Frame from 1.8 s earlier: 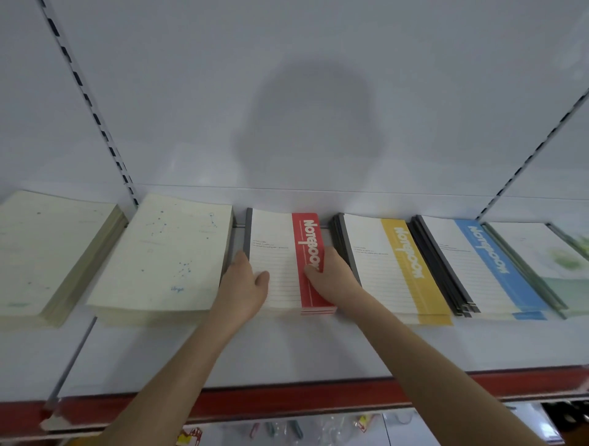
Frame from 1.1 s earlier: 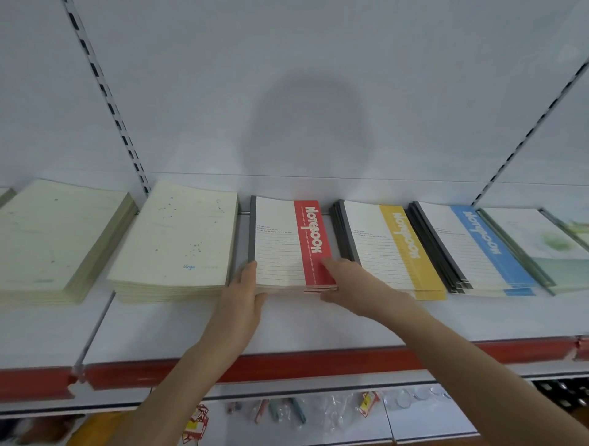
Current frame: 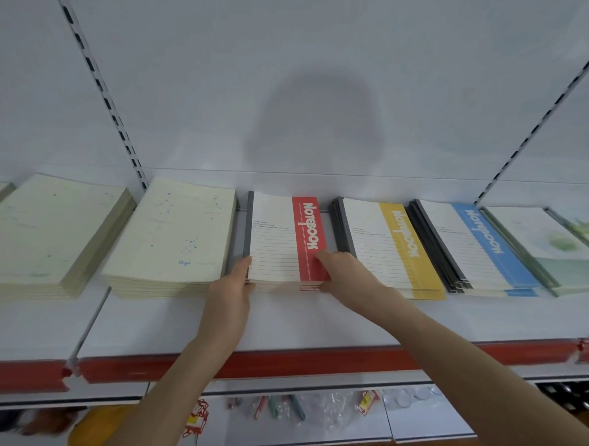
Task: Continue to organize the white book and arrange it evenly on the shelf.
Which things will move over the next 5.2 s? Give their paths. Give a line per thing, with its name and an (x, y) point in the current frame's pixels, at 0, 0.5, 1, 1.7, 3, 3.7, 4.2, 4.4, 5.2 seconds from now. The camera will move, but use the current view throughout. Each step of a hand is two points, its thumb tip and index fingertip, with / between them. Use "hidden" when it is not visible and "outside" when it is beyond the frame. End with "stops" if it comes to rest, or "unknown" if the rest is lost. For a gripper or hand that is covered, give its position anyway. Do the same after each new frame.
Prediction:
stack of yellow-striped notebooks: (386, 245) (386, 245) (386, 245) (386, 245) (373, 247) (386, 246) (381, 242) stops
left hand: (246, 279)/(250, 249) (240, 281)/(243, 258) (247, 286)/(245, 261) (242, 286)/(247, 278) (359, 234)/(351, 216) (389, 267)/(377, 238) (373, 289)/(365, 250) (367, 283)/(366, 251) (359, 275)/(360, 256)
right hand: (316, 279)/(315, 262) (319, 277)/(318, 268) (319, 280)/(317, 264) (326, 281)/(319, 263) (387, 224)/(394, 219) (409, 276)/(407, 246) (418, 289)/(415, 264) (418, 284)/(414, 259) (421, 284)/(414, 261)

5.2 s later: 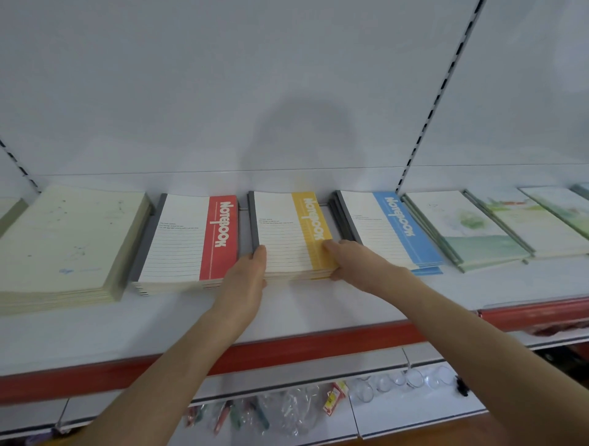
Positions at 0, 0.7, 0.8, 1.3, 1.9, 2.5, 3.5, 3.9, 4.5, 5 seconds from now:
left hand: (263, 269)/(267, 249) (264, 271)/(262, 252) (263, 271)/(262, 251) (266, 277)/(262, 247) (270, 275)/(266, 248) (276, 270)/(267, 243) (263, 224)/(258, 208) (263, 223)/(258, 206) (265, 268)/(262, 251) (267, 268)/(261, 253)
right hand: (330, 272)/(326, 250) (333, 267)/(333, 256) (333, 268)/(333, 255) (336, 271)/(330, 255) (340, 266)/(328, 253) (332, 271)/(326, 248) (317, 220)/(313, 217) (317, 221)/(314, 216) (332, 265)/(333, 253) (336, 268)/(332, 251)

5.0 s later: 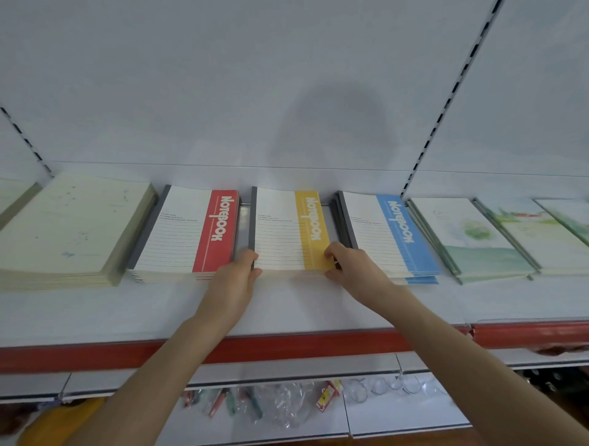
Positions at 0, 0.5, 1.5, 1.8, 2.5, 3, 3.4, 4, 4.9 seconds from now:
left hand: (258, 264)/(254, 250) (260, 264)/(262, 255) (339, 241)/(328, 221) (366, 225)/(354, 216) (355, 223)/(352, 215) (384, 254)/(363, 231) (370, 276)/(359, 246) (368, 270)/(362, 241) (371, 267)/(365, 238)
right hand: (328, 270)/(326, 252) (326, 272)/(326, 250) (392, 227)/(401, 208) (398, 216)/(405, 201) (385, 213)/(389, 210) (401, 247)/(404, 220) (414, 277)/(409, 242) (417, 274)/(411, 245) (419, 272)/(409, 242)

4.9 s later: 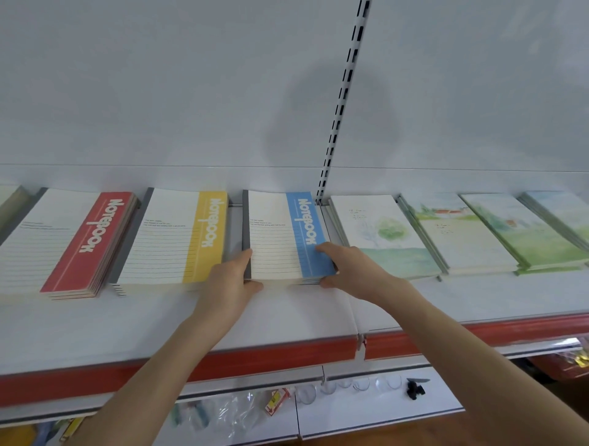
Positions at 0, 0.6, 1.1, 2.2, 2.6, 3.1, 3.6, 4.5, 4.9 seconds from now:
left hand: (261, 277)/(259, 243) (254, 276)/(254, 243) (268, 260)/(257, 244) (262, 216)/(251, 198) (269, 270)/(255, 246) (257, 284)/(255, 257) (255, 276)/(255, 252) (251, 270)/(251, 252) (251, 273)/(250, 252)
right hand: (319, 279)/(313, 245) (318, 278)/(310, 249) (311, 272)/(314, 240) (302, 212)/(308, 210) (319, 266)/(321, 247) (323, 281)/(321, 258) (324, 274)/(320, 254) (326, 274)/(319, 260) (323, 274)/(319, 261)

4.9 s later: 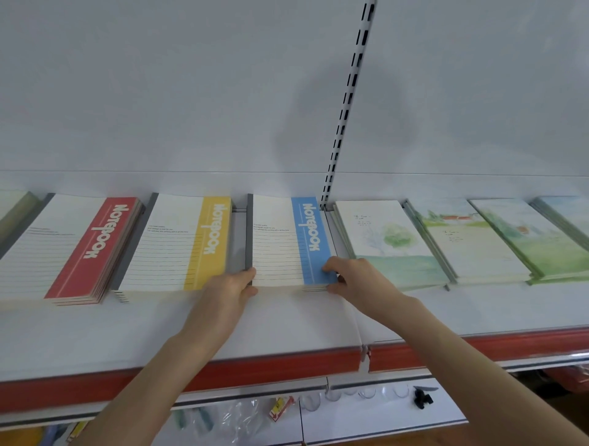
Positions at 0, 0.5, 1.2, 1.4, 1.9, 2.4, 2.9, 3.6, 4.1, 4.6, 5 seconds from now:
left hand: (254, 281)/(253, 258) (260, 228)/(258, 228) (256, 234)/(252, 215) (258, 233)/(254, 218) (248, 283)/(255, 263) (260, 287)/(256, 269) (319, 266)/(307, 257) (254, 286)/(250, 268) (256, 285)/(258, 278) (261, 286)/(254, 266) (357, 239)/(341, 221)
right hand: (327, 283)/(323, 268) (310, 221)/(313, 219) (306, 227)/(312, 213) (307, 229)/(312, 219) (330, 286)/(327, 262) (330, 285)/(333, 249) (421, 241)/(420, 223) (335, 285)/(340, 278) (331, 286)/(331, 271) (337, 283)/(332, 265) (416, 240)/(411, 224)

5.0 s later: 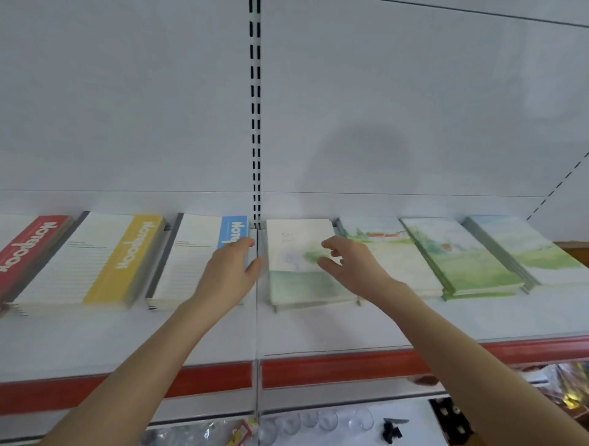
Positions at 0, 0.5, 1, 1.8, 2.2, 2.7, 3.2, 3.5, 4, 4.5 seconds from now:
left hand: (261, 253)/(251, 237) (290, 251)/(271, 236) (283, 251)/(272, 235) (299, 302)/(282, 257) (291, 300)/(281, 265) (286, 296)/(283, 266) (285, 295)/(281, 268) stops
right hand: (319, 255)/(320, 239) (321, 242)/(327, 233) (317, 240)/(327, 226) (319, 253)/(327, 238) (328, 309)/(327, 269) (337, 298)/(332, 273) (337, 298)/(332, 271) (335, 299)/(332, 275) (340, 297)/(333, 272) (340, 297)/(334, 276)

